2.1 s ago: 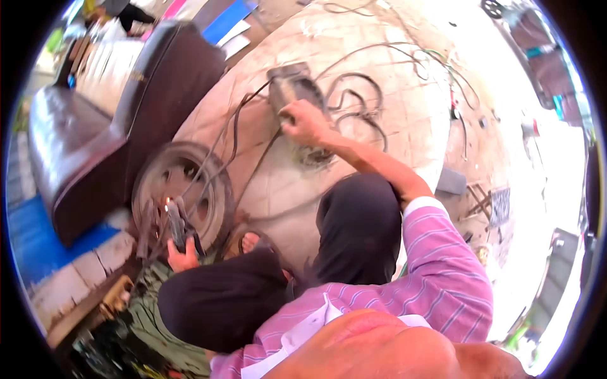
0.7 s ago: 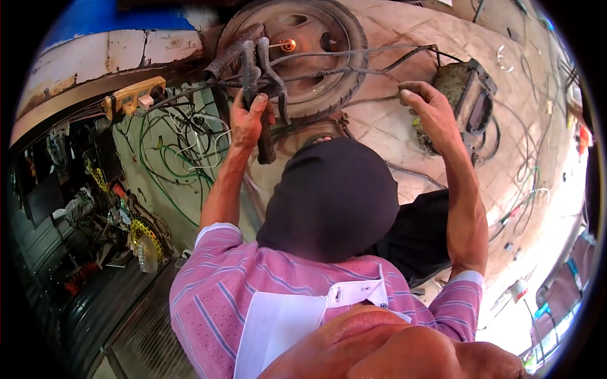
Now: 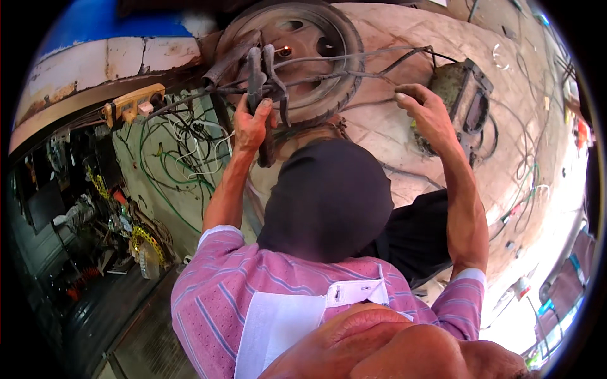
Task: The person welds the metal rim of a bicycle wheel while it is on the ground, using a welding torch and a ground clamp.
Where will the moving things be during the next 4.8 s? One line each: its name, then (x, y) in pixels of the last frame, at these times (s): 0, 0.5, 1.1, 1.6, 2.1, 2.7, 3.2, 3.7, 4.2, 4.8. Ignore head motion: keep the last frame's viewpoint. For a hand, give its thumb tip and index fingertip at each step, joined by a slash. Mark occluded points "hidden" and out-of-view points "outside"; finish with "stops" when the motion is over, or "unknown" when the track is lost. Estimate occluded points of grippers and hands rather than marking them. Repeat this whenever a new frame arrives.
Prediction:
black welding electrode holder: (262, 93) (238, 80) (256, 67) (237, 58) (234, 53) (237, 67) (239, 81) (258, 89) (249, 97) (250, 91)
left hand: (265, 100)/(265, 97) (261, 96)/(258, 92) (269, 78)/(266, 74) (269, 72)/(265, 68) (261, 70)/(256, 66) (254, 75)/(251, 73) (248, 86)/(246, 83) (266, 90)/(264, 92) (263, 97)/(259, 96) (265, 93)/(264, 94)
right hand: (399, 96)/(397, 92) (392, 93)/(390, 89) (418, 109)/(419, 99) (409, 103)/(405, 91) (420, 105)/(414, 94) (413, 101)/(410, 94) (405, 95)/(403, 87) (414, 104)/(411, 95) stops

